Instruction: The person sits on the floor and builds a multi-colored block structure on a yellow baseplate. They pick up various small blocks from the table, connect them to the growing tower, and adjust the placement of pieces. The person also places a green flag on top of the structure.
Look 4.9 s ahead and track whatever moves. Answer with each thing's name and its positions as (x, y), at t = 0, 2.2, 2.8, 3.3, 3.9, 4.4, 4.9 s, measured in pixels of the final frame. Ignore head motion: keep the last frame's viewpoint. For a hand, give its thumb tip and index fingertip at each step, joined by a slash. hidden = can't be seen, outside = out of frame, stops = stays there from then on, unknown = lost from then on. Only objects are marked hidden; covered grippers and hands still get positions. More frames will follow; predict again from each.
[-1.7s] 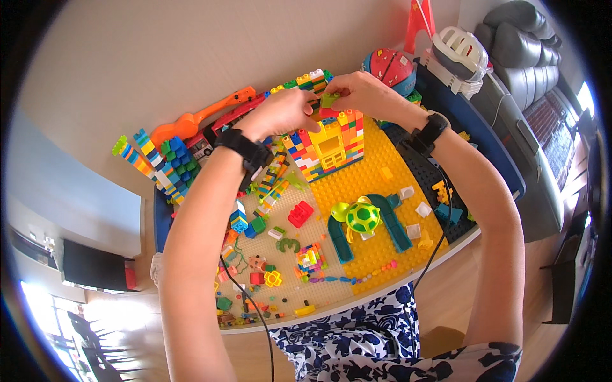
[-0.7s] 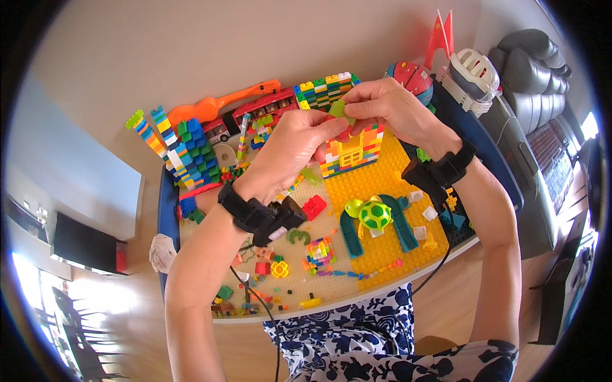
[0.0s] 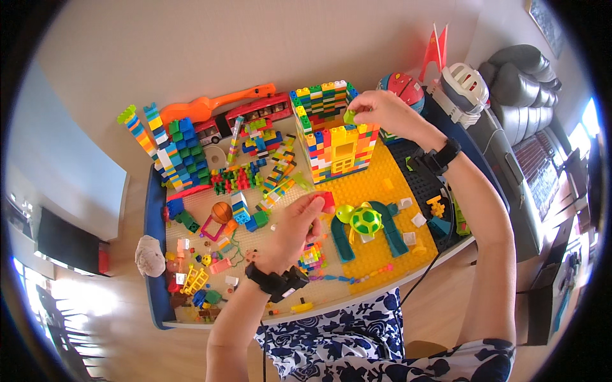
left hand: (317, 196)/(330, 199) (289, 208)/(305, 206) (293, 210)/(310, 208) stops

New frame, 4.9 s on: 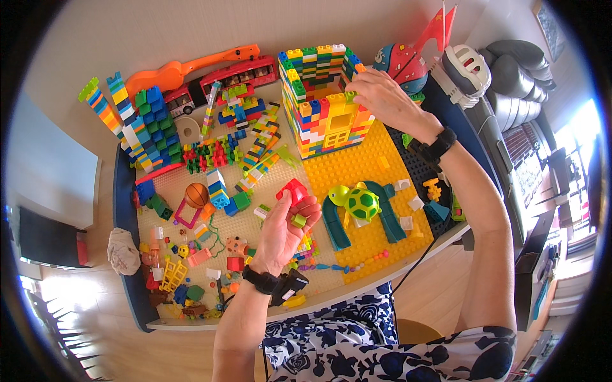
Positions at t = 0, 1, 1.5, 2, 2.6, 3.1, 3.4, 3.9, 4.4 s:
small red brick: hidden hidden (310, 198) (343, 73) (334, 88) (328, 96) (327, 105) (328, 108) (323, 104)
left hand: (283, 193)/(302, 193) (285, 193)/(302, 196) (308, 198)/(313, 188) (309, 206)/(316, 200) (316, 220)/(322, 214) (317, 223)/(324, 214) (318, 221)/(324, 213) (319, 221)/(325, 213) (318, 215)/(324, 208)
right hand: (358, 99)/(353, 90) (358, 102)/(350, 87) (319, 203)/(312, 188) (356, 80)/(344, 70) (341, 95)/(336, 91) (335, 98)/(331, 100) (333, 103)/(332, 105) (334, 106)/(332, 109) (343, 104)/(332, 88)

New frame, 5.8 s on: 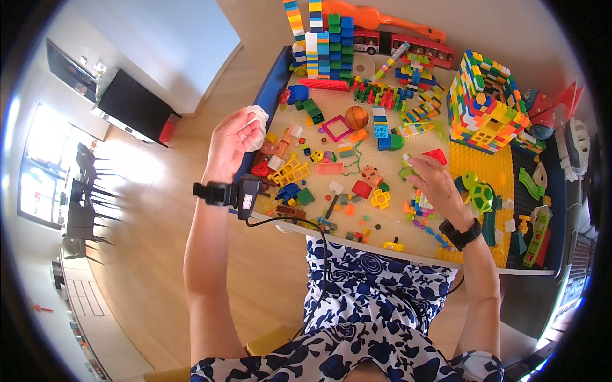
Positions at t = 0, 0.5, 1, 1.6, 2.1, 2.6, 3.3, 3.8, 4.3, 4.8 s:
white brick: hidden hidden (350, 151) (380, 172) (452, 161) (448, 168) (442, 174) (444, 166) (516, 120) (509, 99)
left hand: (249, 116)/(255, 114) (294, 138)/(301, 129) (350, 159)/(346, 128) (373, 192)/(373, 160) (274, 161)/(274, 152) (257, 127)/(260, 125) (272, 141)/(272, 141) (291, 122)/(292, 123) (441, 148)/(448, 142) (444, 160)/(448, 152)
right hand: (413, 180)/(415, 166) (417, 188)/(418, 178) (396, 185)/(389, 172) (381, 176)/(377, 165) (459, 154)/(450, 149) (454, 161)/(444, 157) (444, 171)/(436, 165) (445, 170)/(436, 159) (517, 125)/(516, 119) (511, 103)/(510, 98)

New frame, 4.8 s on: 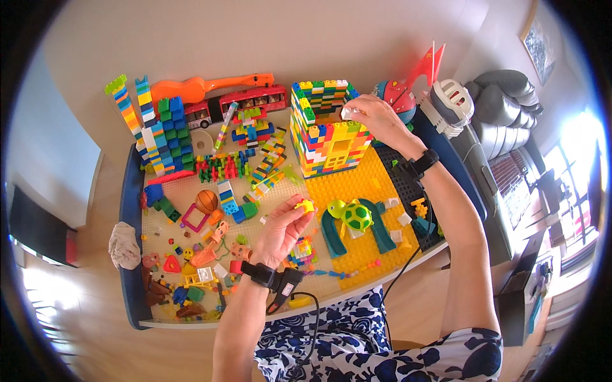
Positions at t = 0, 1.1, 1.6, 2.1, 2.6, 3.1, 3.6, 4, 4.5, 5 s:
white brick: (347, 114) (338, 121) stops
small yellow brick: (305, 205) (307, 209) (307, 209) (306, 209) (307, 210) (311, 204) (340, 179) (359, 116) (353, 118) (353, 120)
left hand: (299, 208)/(301, 197) (300, 210)/(303, 197) (301, 211)/(303, 198) (301, 212)/(302, 199) (301, 212)/(303, 201) (306, 211)/(304, 195) (314, 213)/(313, 200) (306, 211)/(308, 200) (310, 213)/(312, 203) (310, 214)/(312, 204)
right hand: (352, 115)/(349, 110) (342, 120)/(340, 117) (343, 122)/(340, 118) (342, 123)/(338, 118) (341, 125)/(339, 121) (339, 160)/(332, 144) (350, 187)/(341, 172) (364, 120)/(359, 111) (357, 121)/(352, 115) (357, 123)/(352, 115)

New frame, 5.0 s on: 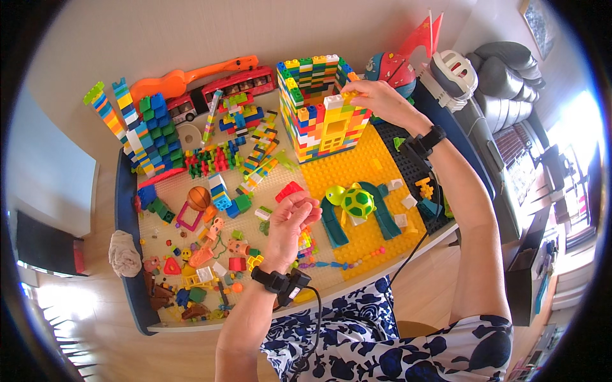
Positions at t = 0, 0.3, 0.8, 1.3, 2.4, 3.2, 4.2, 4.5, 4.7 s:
left hand: (307, 205)/(309, 194) (307, 205)/(309, 194) (306, 205)/(307, 194) (296, 198)/(298, 187) (248, 192)/(255, 201) (138, 247)/(140, 239) (141, 281)/(141, 274) (150, 282)/(147, 271) (156, 292)/(156, 276)
right hand: (352, 100)/(346, 92) (352, 101)/(345, 92) (351, 104)/(345, 93) (367, 97)/(361, 77) (332, 192)/(320, 198) (325, 174)/(316, 176) (321, 193)/(313, 197) (324, 198)/(316, 201) (324, 204)/(317, 207)

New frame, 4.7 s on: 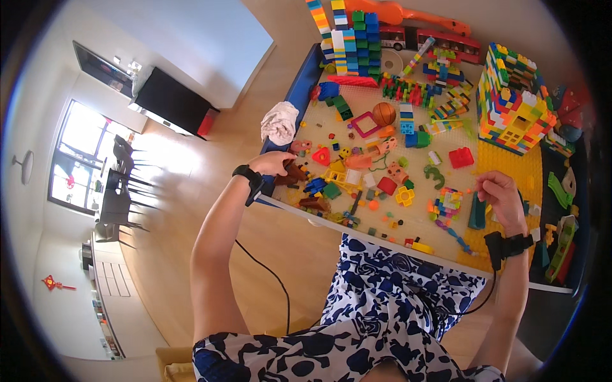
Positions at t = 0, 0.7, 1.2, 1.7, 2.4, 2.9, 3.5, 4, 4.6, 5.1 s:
blue toy figure: (315, 186) (315, 186) (320, 181) (315, 164) (313, 152) stops
dark gray toy stick: (356, 202) (356, 202) (356, 202) (356, 202) (356, 202) (356, 202) (356, 202) (344, 201) (342, 206) (360, 211)
left hand: (285, 172)/(293, 160) (298, 174)/(294, 165) (326, 187)/(319, 171) (314, 175)/(309, 174) (317, 196)/(310, 181) (323, 182)/(318, 179) (333, 179)/(338, 175) (338, 197)/(346, 191) (334, 199)/(340, 195) (354, 163)/(354, 157)
right hand: (486, 181)/(479, 180) (481, 184)/(475, 184) (480, 186)/(474, 186) (479, 185)/(473, 185) (477, 186)/(470, 184) (475, 185)/(470, 187) stops

